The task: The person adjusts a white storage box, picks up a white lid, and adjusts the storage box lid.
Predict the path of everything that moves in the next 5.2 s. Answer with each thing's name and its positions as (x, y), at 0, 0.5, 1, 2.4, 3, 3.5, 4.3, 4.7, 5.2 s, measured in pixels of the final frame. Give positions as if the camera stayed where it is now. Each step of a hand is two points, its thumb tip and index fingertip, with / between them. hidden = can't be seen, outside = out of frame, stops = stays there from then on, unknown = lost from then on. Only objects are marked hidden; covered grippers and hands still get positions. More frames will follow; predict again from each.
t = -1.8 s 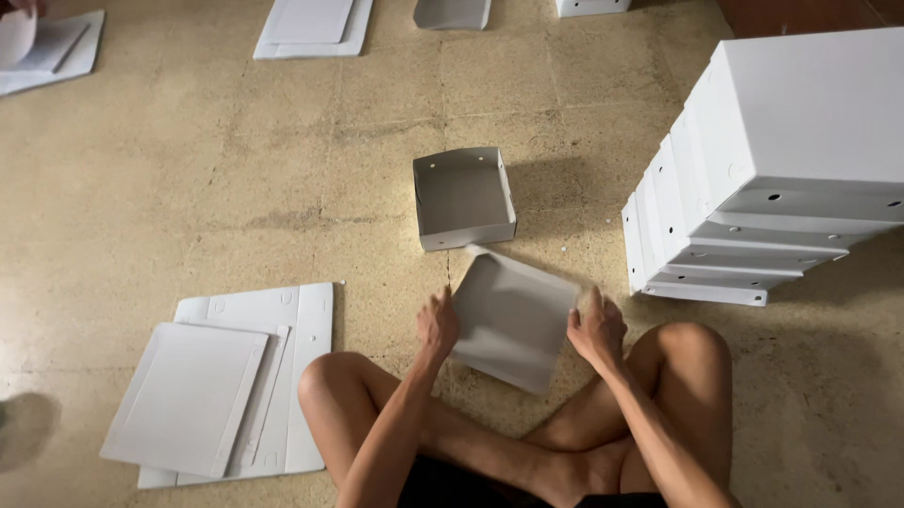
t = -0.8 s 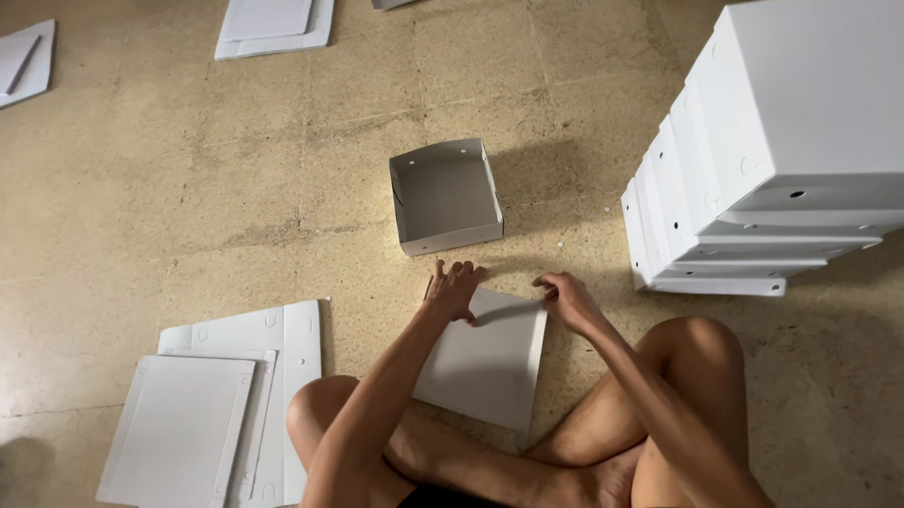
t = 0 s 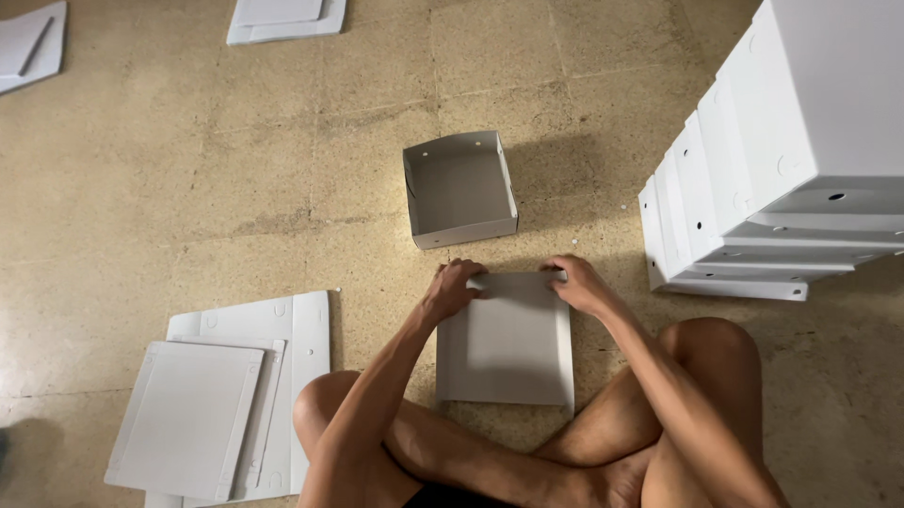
left hand: (485, 295)/(487, 272) (473, 290)/(474, 285) (461, 302)/(468, 292) (494, 333)/(491, 295) (493, 334)/(490, 295) (459, 332)/(422, 303) (446, 335)/(424, 315) (503, 288)/(500, 263) (530, 269)/(527, 273)
right hand: (544, 281)/(537, 268) (531, 286)/(532, 285) (526, 298)/(519, 288) (499, 326)/(493, 293) (498, 328)/(491, 293) (537, 331)/(537, 295) (549, 325)/(562, 307) (550, 287)/(558, 266) (543, 269)/(541, 269)

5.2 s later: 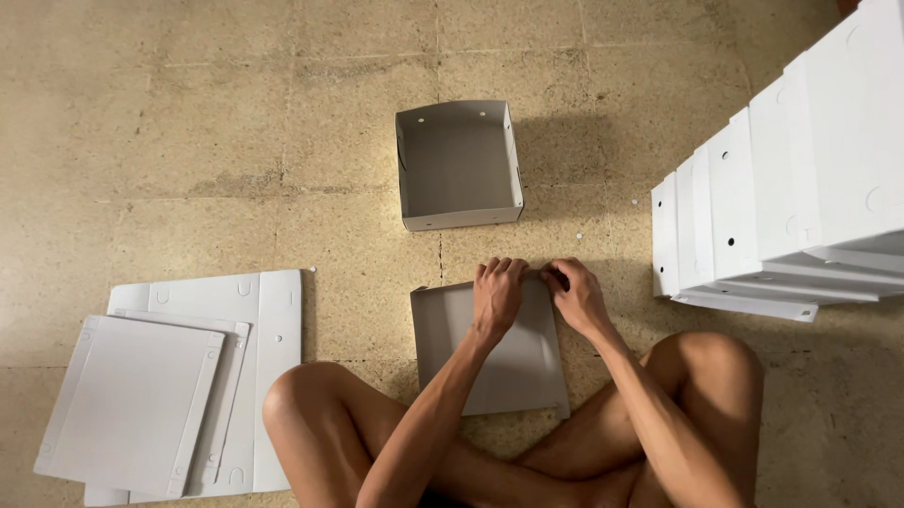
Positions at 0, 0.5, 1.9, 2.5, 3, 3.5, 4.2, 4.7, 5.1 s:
shallow white cardboard box lid: (489, 347) (487, 349) (482, 323) (473, 290) (474, 290) (465, 290) (459, 290) (456, 287) (453, 285)
left hand: (528, 270)/(524, 273) (521, 269)/(525, 272) (534, 366)/(541, 360) (528, 350)/(525, 344) (527, 344)/(524, 350) (526, 336)/(525, 340) (523, 332)/(521, 334) (521, 332)/(519, 333) (516, 330)/(517, 331)
right hand: (544, 272)/(542, 272) (539, 285)/(531, 275) (539, 364)/(557, 372) (533, 333)/(534, 326) (527, 344)/(535, 358) (528, 343)/(530, 345) (533, 332)/(527, 335) (531, 332)/(526, 335) (527, 329)/(521, 331)

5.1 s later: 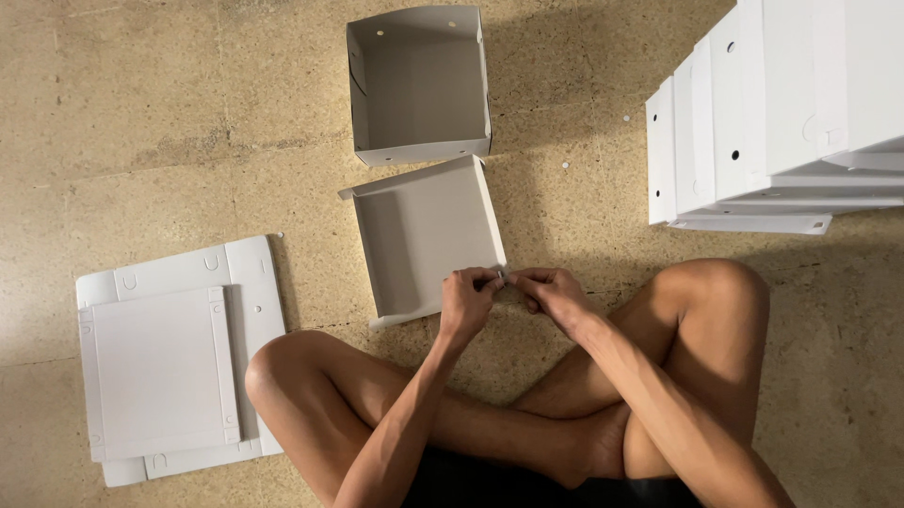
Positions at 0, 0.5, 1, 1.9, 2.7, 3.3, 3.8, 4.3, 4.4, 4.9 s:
shallow white cardboard box lid: (428, 238) (425, 243) (422, 235) (417, 236) (408, 248) (404, 247) stops
left hand: (501, 278)/(502, 279) (502, 278)/(500, 277) (500, 278)/(496, 273) (496, 285)/(493, 283) (490, 276)/(491, 273) (491, 276)/(488, 274) (488, 274)/(487, 272) (486, 278)/(487, 273) (487, 278)/(486, 274) (482, 272)/(482, 269)
right hand: (512, 278)/(505, 279) (508, 278)/(505, 281) (505, 273)/(499, 273) (498, 275)/(494, 276) (491, 273)/(488, 272) (493, 270)/(490, 268) (492, 270)/(491, 266) (492, 272)/(488, 270) (491, 270)/(489, 269) (490, 265)/(485, 262)

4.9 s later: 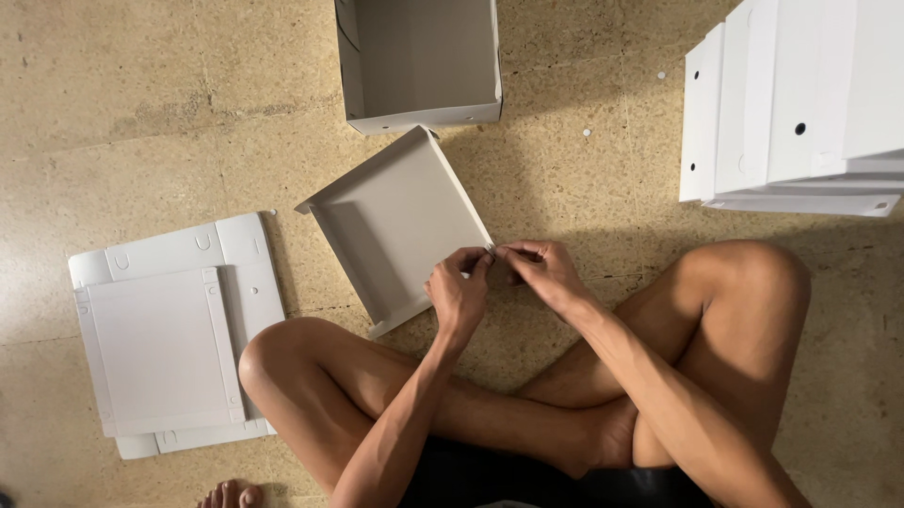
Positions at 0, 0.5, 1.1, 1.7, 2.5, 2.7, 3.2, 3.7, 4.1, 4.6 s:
right hand: (499, 250)/(493, 246) (503, 245)/(499, 246) (503, 254)/(498, 255) (496, 257)/(497, 265) (502, 253)/(498, 254) (500, 252)/(497, 253) (497, 252)/(497, 254) (497, 249)/(497, 249) stops

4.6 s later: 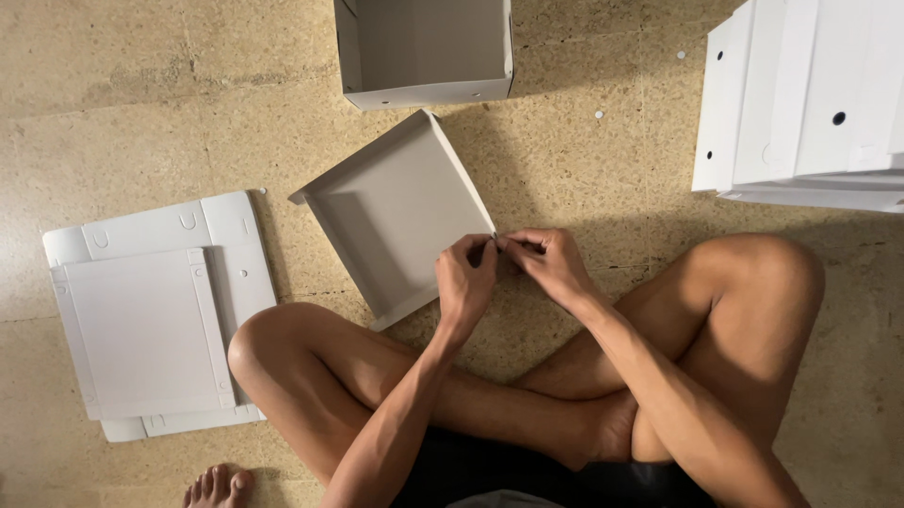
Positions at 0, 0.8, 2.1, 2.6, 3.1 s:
shallow white cardboard box lid: (400, 217) (405, 215) (415, 210) stops
right hand: (500, 244)/(495, 237) (508, 253)/(502, 245) (499, 245)/(502, 252) (515, 243)/(516, 252) (505, 245)/(517, 247)

